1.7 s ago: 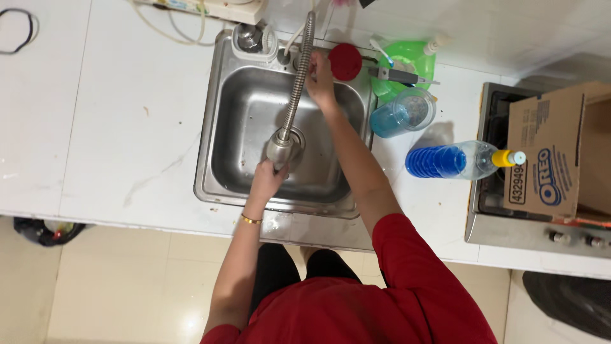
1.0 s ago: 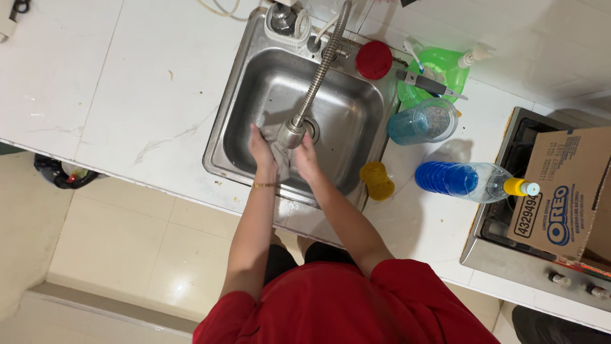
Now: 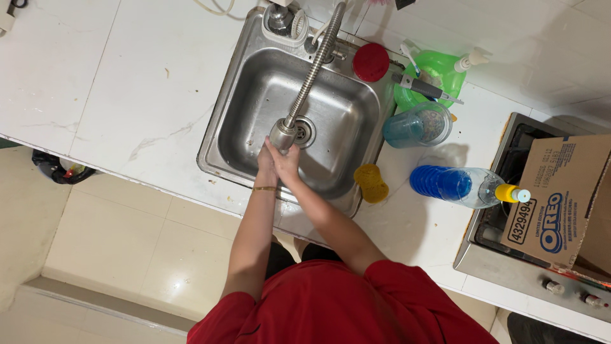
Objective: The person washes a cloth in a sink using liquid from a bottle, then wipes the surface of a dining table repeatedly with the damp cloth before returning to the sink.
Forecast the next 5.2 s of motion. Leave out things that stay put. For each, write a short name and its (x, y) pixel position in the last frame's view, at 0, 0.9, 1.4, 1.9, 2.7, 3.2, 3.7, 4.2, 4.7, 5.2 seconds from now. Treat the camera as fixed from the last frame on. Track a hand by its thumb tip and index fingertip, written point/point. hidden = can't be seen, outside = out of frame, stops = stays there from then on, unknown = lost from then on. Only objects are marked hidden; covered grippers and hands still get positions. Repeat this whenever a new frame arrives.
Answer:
grey cloth: hidden (292, 145) (303, 142) (308, 141) (330, 151) (337, 159) (329, 136) (343, 163) (350, 169) (351, 169)
clear plastic jar of blue soapy liquid: (417, 126) (417, 126) (417, 126) (417, 126) (417, 126) (417, 126) (417, 126) (405, 132) (389, 127) (385, 117)
left hand: (266, 135)/(279, 131) (287, 140)/(285, 132) (294, 137)/(292, 128) (299, 123)/(312, 133) (314, 130)/(332, 136) (317, 154)/(320, 158) (325, 145)/(327, 134) (335, 144)/(351, 142) (344, 148)/(363, 148) (347, 142)/(366, 141)
right hand: (270, 143)/(272, 141) (345, 58)/(336, 64) (312, 108)/(304, 115) (316, 133)/(309, 140) (334, 180)/(331, 170) (344, 183)/(340, 172) (384, 166)/(393, 153) (405, 152)/(413, 135) (399, 155)/(415, 126) (396, 150)/(409, 124)

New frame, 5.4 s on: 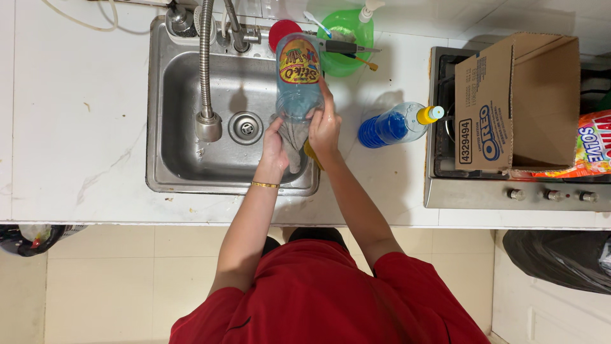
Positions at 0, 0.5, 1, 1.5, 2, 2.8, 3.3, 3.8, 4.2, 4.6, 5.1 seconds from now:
grey cloth: (293, 141) (292, 142) (292, 142) (294, 132) (285, 129) (289, 127) (270, 137) (259, 144) (291, 126) (310, 118) (313, 116)
clear plastic jar of blue soapy liquid: (298, 77) (293, 78) (293, 76) (319, 89) (344, 99) (336, 92) stops
left hand: (283, 114)/(300, 109) (281, 112)/(297, 108) (282, 111)/(298, 106) (292, 119)/(297, 114) (296, 124)/(294, 118) (297, 128)/(296, 123) (254, 129)/(260, 126) (244, 130)/(257, 130) (271, 112)/(291, 110) (295, 103)/(314, 105) (298, 102)/(317, 101)
right hand: (323, 107)/(324, 79) (319, 109)/(318, 79) (319, 107)/(318, 79) (338, 108)/(341, 85) (352, 117)/(366, 109) (308, 118)/(294, 114) (274, 122)/(274, 119) (259, 132)/(260, 132) (338, 76)/(335, 78) (329, 92)/(330, 92) (337, 73)/(338, 91)

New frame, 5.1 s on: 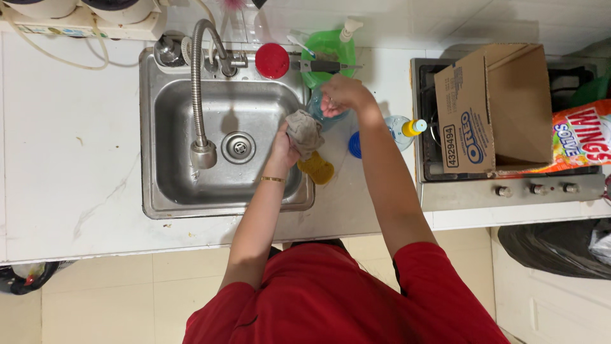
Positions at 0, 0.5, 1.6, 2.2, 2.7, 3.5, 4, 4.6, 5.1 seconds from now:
grey cloth: (304, 132) (293, 136) outside outside outside outside outside outside outside
left hand: (289, 120)/(306, 118) (275, 124)/(294, 120) outside outside outside outside outside outside outside
right hand: (323, 91)/(326, 107) (295, 93)/(296, 107) outside outside outside outside outside outside outside

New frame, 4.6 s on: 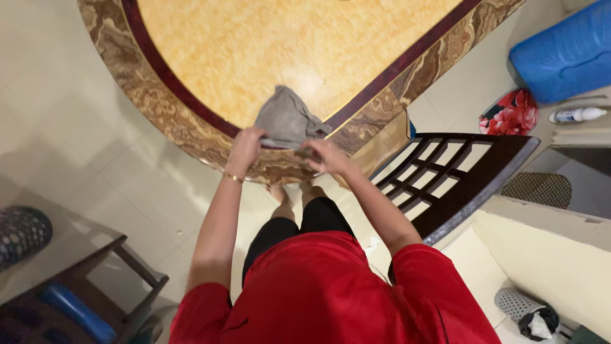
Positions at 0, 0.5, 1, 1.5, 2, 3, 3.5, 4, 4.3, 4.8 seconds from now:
grey cloth: (286, 121) (318, 92) (281, 98) (339, 44) (338, 71) (283, 119) (211, 129) (282, 53) (198, 28) (331, 24)
left hand: (256, 140)/(268, 133) (267, 106)/(273, 95) (280, 88)/(285, 75) (337, 44)/(333, 18) (336, 80)/(326, 53) (282, 128)/(273, 100) (210, 136)/(205, 104) (276, 61)/(277, 26) (198, 36)/(185, 1) (328, 30)/outside
right hand: (306, 156)/(302, 143) (312, 98)/(318, 74) (280, 118)/(278, 99) (338, 42)/(347, 19) (338, 77)/(346, 53) (283, 131)/(291, 107) (211, 143)/(219, 119) (280, 58)/(301, 39) (197, 35)/(205, 12) (327, 29)/(350, 17)

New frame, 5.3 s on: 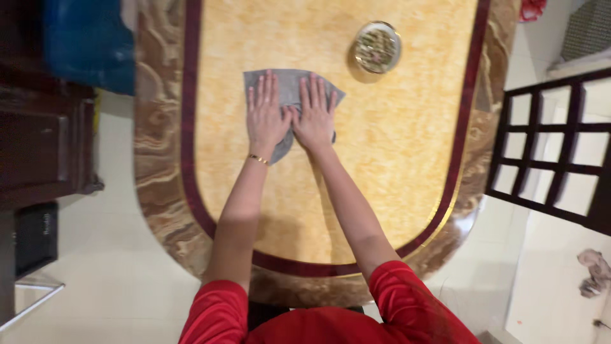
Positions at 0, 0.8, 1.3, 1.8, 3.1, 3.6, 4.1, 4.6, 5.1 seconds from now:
grey cloth: (289, 105) (218, 194) (336, 244) (223, 247) (457, 248) outside outside outside outside
left hand: (285, 107)/(271, 74) (217, 198)/(204, 170) (329, 251)/(339, 223) (223, 251)/(215, 221) (461, 238)/(455, 232) outside outside outside outside
right hand: (290, 107)/(305, 79) (214, 199)/(218, 170) (329, 249)/(355, 229) (224, 261)/(226, 234) (474, 237)/(464, 230) outside outside outside outside

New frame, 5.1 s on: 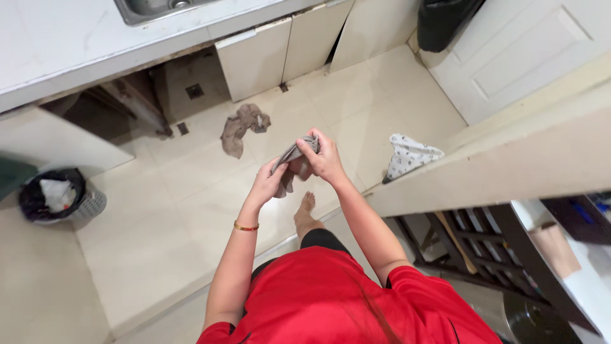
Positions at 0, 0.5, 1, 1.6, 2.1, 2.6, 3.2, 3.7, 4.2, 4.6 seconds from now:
grey cloth: (295, 161) (297, 62) (242, 11) outside outside outside outside outside (132, 35) (126, 164)
left hand: (287, 162)/(292, 161) (289, 66)/(292, 66) (235, 12)/outside outside outside outside outside outside (130, 25)/(125, 27) (127, 179)/(124, 177)
right hand: (299, 141)/(307, 146) (304, 35)/(305, 40) outside outside outside outside outside outside (122, 27)/(119, 43) (84, 159)/(100, 173)

